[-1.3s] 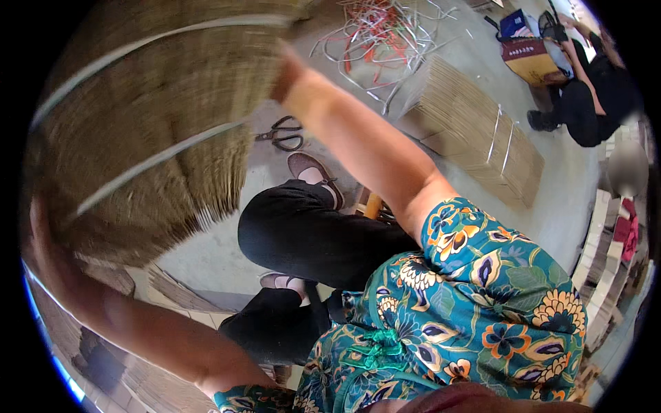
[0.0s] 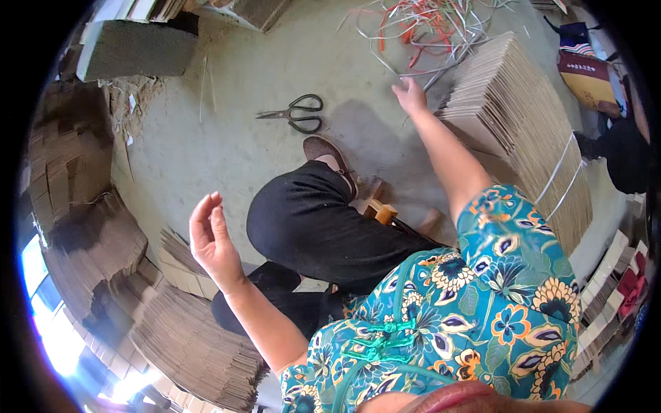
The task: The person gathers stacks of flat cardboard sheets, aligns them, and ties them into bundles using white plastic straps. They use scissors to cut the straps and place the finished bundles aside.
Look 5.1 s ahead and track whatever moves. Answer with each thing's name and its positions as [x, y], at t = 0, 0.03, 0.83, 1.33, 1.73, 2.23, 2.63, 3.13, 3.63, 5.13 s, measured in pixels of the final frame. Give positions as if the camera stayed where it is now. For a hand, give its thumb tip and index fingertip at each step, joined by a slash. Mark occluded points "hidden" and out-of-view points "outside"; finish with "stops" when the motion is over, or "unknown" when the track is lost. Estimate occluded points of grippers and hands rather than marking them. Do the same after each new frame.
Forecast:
white plastic strap: [421, 73] [403, 80] [318, 102] [255, 169] [233, 177] [253, 148] [266, 190] stops
white plastic strap: hidden hidden hidden hidden hidden hidden [440, 94] [353, 79] [241, 161] [221, 264]
left hand: [215, 214]/[210, 201] [219, 213]/[215, 200] [258, 154]/[269, 153] [196, 248]/[197, 244] [181, 283]/[180, 280] [211, 258]/[207, 260] [257, 240]/[246, 236] [259, 196]/[247, 177] [185, 266]/[184, 263] [257, 400]/[264, 402]
right hand: [387, 91]/[395, 84] [390, 84]/[401, 75] [270, 179]/[268, 175] [257, 102]/[245, 102] [247, 148]/[249, 145] [319, 46]/[307, 31] [422, 76]/[434, 73] [323, 119]/[321, 116] [316, 68]/[317, 64] [223, 301]/[213, 297]

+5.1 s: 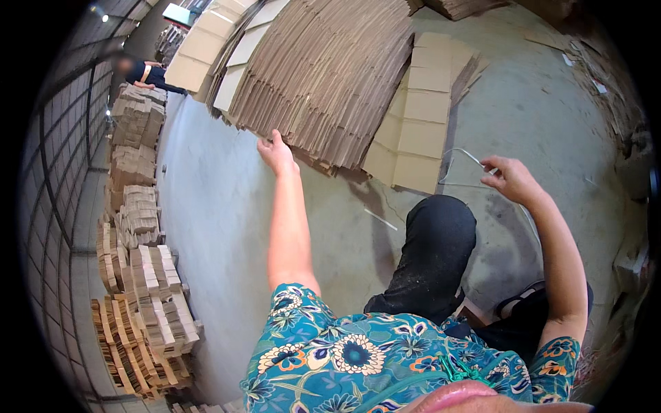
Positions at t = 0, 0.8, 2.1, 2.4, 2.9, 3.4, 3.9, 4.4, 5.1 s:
white plastic strap: [475, 160] [468, 155] [502, 179] stops
stack of flat cardboard sheets: [281, 72] [280, 84] [331, 95] [348, 80] [501, 75] [534, 122] [527, 165] [507, 203] [509, 190]
left hand: [274, 130]/[262, 135] [281, 122]/[285, 124] [265, 68]/[239, 63] [280, 64]/[266, 59] outside [519, 55]/[503, 46] [498, 52]/[485, 46] [472, 165]/[473, 178] [485, 183]/[472, 171]
right hand: [486, 181]/[485, 164] [471, 174]/[470, 165] [377, 82]/[377, 85] [402, 79]/[403, 75] unknown

